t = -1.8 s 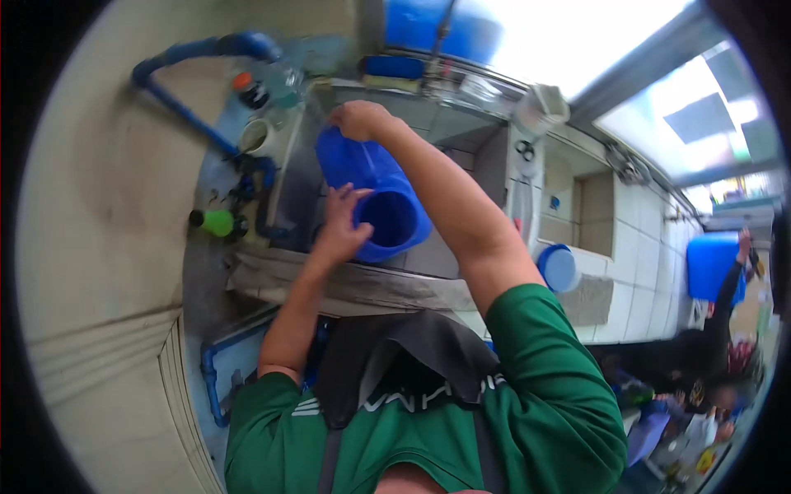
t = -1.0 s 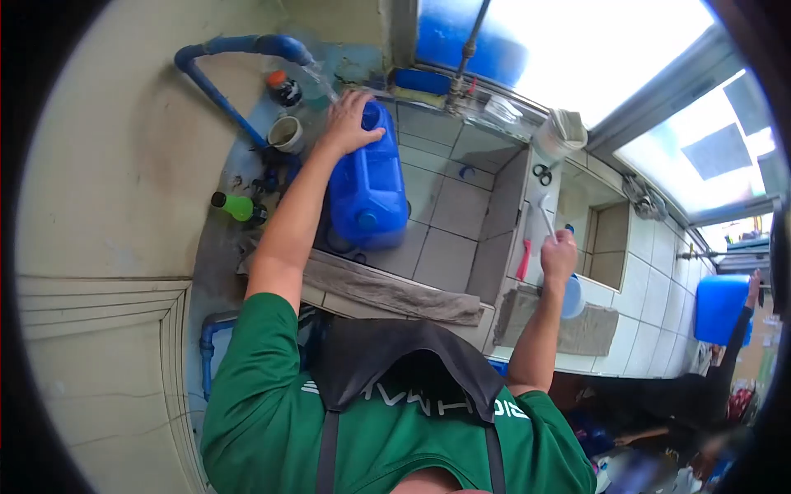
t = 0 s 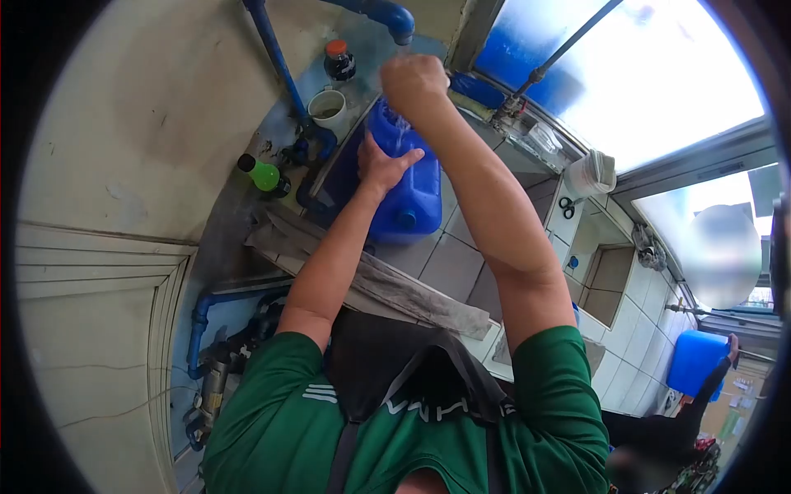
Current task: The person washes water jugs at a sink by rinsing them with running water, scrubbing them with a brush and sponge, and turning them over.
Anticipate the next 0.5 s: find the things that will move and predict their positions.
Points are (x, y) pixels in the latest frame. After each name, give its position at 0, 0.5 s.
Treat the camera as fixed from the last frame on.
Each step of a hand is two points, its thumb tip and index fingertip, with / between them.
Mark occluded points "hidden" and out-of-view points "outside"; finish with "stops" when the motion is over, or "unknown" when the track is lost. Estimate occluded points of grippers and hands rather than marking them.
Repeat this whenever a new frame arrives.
white long-handled brush: (400, 121) (448, 104)
left hand: (418, 156)/(366, 128) (420, 152)/(396, 116)
right hand: (398, 93)/(398, 89) (451, 125)/(452, 121)

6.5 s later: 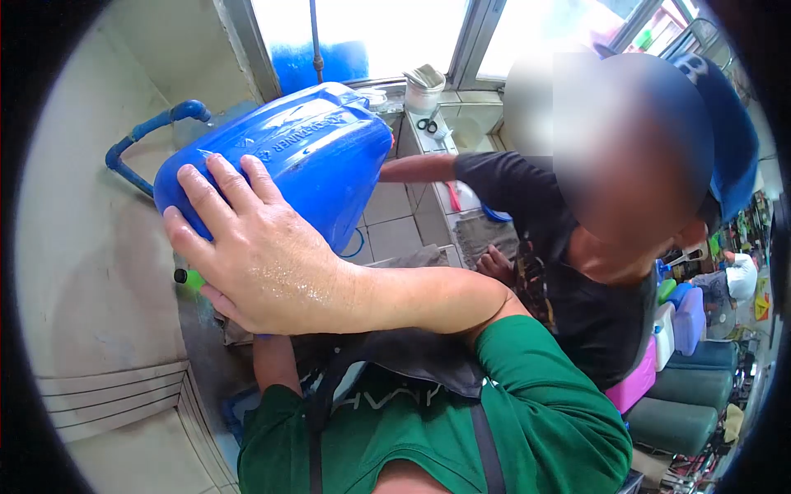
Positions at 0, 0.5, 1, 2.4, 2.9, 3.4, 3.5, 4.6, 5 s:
dark blue water jug with orange spigot: (282, 167) (307, 180) (460, 94) (603, 135) stops
blue water jug with dark cap: hidden (603, 413) (603, 413) (603, 413) (603, 413) (603, 413) (603, 413) (560, 425) (600, 344)
round blue cap with pale insert: (494, 207) (494, 207) (494, 207) (509, 197) (571, 151) (626, 113) (638, 128) hidden hidden
right hand: (211, 287)/(176, 214) (341, 252)/(369, 120) (605, 151)/(581, 127) (510, 200)/(513, 188) (563, 160)/(568, 141) (620, 118)/(636, 116) (621, 133)/(639, 128) (590, 435)/(591, 436) (629, 372)/(635, 363)

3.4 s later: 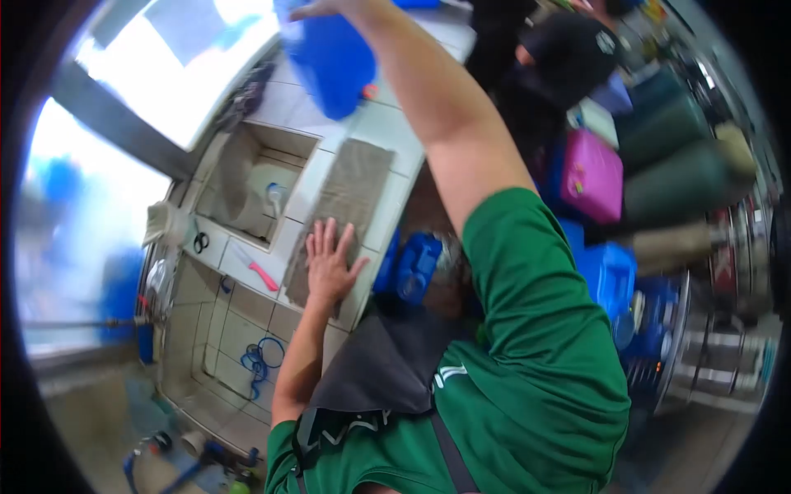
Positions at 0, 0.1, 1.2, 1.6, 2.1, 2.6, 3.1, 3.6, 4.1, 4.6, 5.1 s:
blue water jug with dark cap: (608, 282) (608, 282) (581, 293) (515, 288) (186, 360) (197, 408) (193, 370) (195, 358) (192, 354) (193, 365) (195, 364)
white long-handled brush: (274, 201) (274, 201) (274, 201) (274, 201) (274, 201) (274, 201) (274, 201) (274, 201) (290, 211) (231, 246) (228, 252)
left hand: (366, 259)/(350, 226) (363, 257)/(350, 225) (358, 253)/(343, 229) (350, 275)/(332, 257) (190, 395)/(192, 388) (215, 406)/(194, 424) (190, 391)/(162, 380) (175, 386)/(171, 392) stops
right hand: (299, 18)/outside (302, 35)/(314, 3) (617, 266)/(619, 264) (588, 258)/(586, 242) (194, 285)/(194, 267) (179, 381)/(182, 374) (253, 273)/(250, 267) (250, 212)/(258, 207) (288, 212)/(294, 209) (244, 248)/(237, 237) (241, 252)/(237, 242)

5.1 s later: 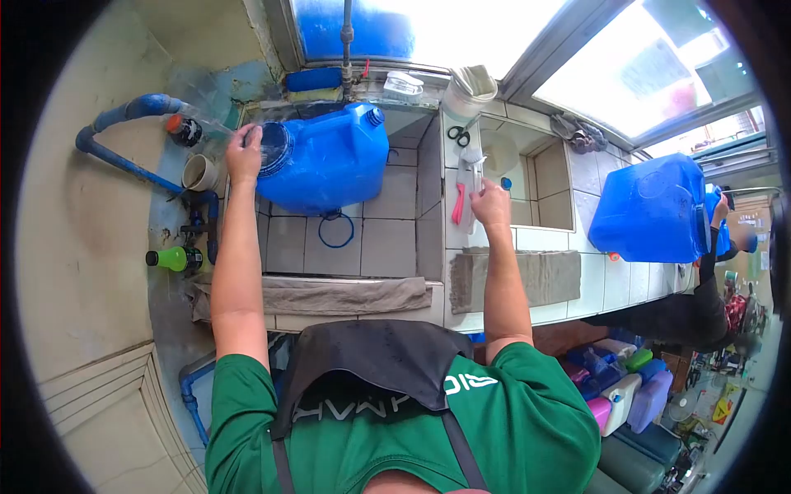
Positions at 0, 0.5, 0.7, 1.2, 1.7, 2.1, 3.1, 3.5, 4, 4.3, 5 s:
blue water jug with dark cap: (321, 161) (324, 162) (323, 168) (322, 180) (323, 172) (324, 164) (307, 183) (310, 175) (309, 170) (283, 168) (303, 149)
knife with pink handle: (459, 195) (450, 200) (436, 192) (277, 176) (263, 159) (253, 103) (450, 205) stops
left hand: (259, 126)/(254, 124) (254, 135)/(255, 131) (251, 149)/(254, 144) (251, 163)/(255, 157) (251, 156)/(254, 153) (252, 151)/(250, 148) (269, 134)/(265, 132) (254, 167)/(249, 169) (279, 184)/(271, 186) (295, 180)/(258, 165) (271, 146)/(264, 134)
right hand: (474, 192)/(479, 181) (444, 207)/(455, 200) (432, 199)/(434, 195) (282, 184)/(285, 173) (274, 170)/(281, 164) (265, 117)/(273, 108) (321, 161)/(324, 138) (323, 154)/(328, 138) (306, 153)/(325, 146) (433, 63)/(434, 59) (470, 94)/(475, 90)

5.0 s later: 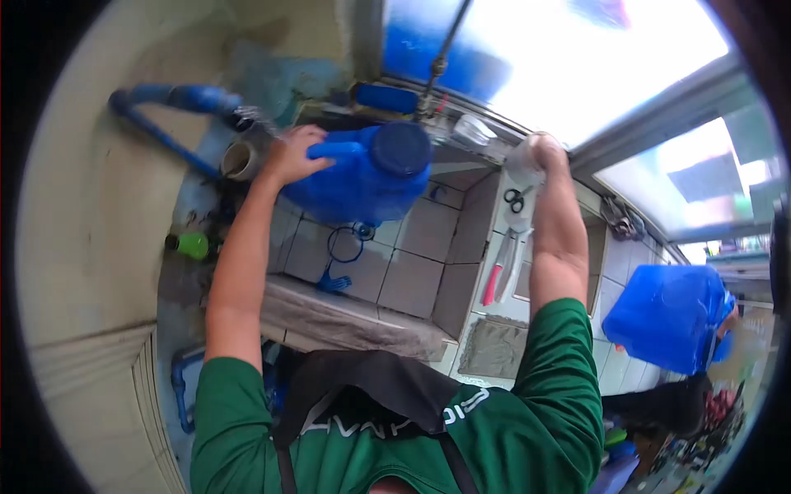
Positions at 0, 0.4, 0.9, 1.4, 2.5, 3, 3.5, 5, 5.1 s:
blue water jug with dark cap: (358, 173) (350, 182) (350, 191) (351, 187) (350, 192) (338, 191) (367, 199) (337, 194) (344, 196)
pale scrubbing sponge cloth: (536, 149) (410, 152) (401, 141) (420, 165) hidden (325, 187) (368, 213) hidden (354, 155)
left hand: (326, 161)/(321, 144) (336, 150)/(320, 142) (337, 165)/(317, 153) (342, 157)/(321, 147) (318, 146)/(300, 142) (311, 171)/(306, 170) (320, 173)/(318, 175) (320, 145)/(303, 134) (317, 144)/(301, 135)
right hand: (533, 155)/(539, 151) (418, 144)/(420, 118) (392, 135)/(399, 130) (394, 159)/(434, 148) (330, 151)/(338, 148) (305, 198)/(320, 170) (368, 224)/(389, 201) (355, 170)/(371, 158) (332, 174)/(347, 158)

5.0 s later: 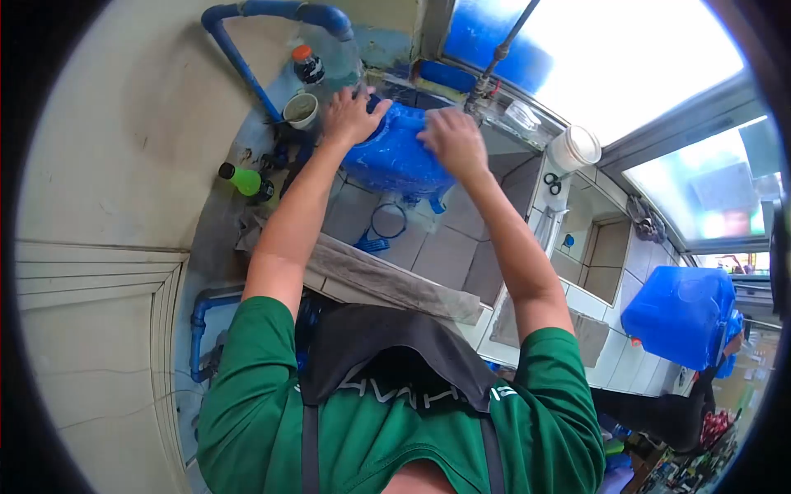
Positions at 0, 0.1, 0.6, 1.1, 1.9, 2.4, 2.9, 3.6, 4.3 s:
blue water jug with dark cap: (398, 151) (404, 154) (408, 150) (409, 157) (418, 189) (423, 180) (432, 184) (416, 159) (414, 159)
pale scrubbing sponge cloth: hidden (423, 114) (405, 143) (401, 146) (497, 204) (497, 189) (441, 148) (488, 118) hidden
left hand: (390, 104)/(372, 92) (386, 102)/(369, 94) (373, 99)/(364, 89) (377, 143)/(375, 140) (355, 173)/(358, 162) (351, 188)/(360, 175) (357, 192)/(365, 176) (409, 130)/(410, 105) (388, 91)/(383, 85)
right hand: (425, 127)/(438, 120) (402, 128)/(416, 117) (399, 120)/(414, 125) (398, 153)/(410, 136) (505, 192)/(488, 191) (498, 185)/(497, 181) (438, 163)/(440, 141) (472, 118)/(491, 117) (389, 132)/(386, 121)

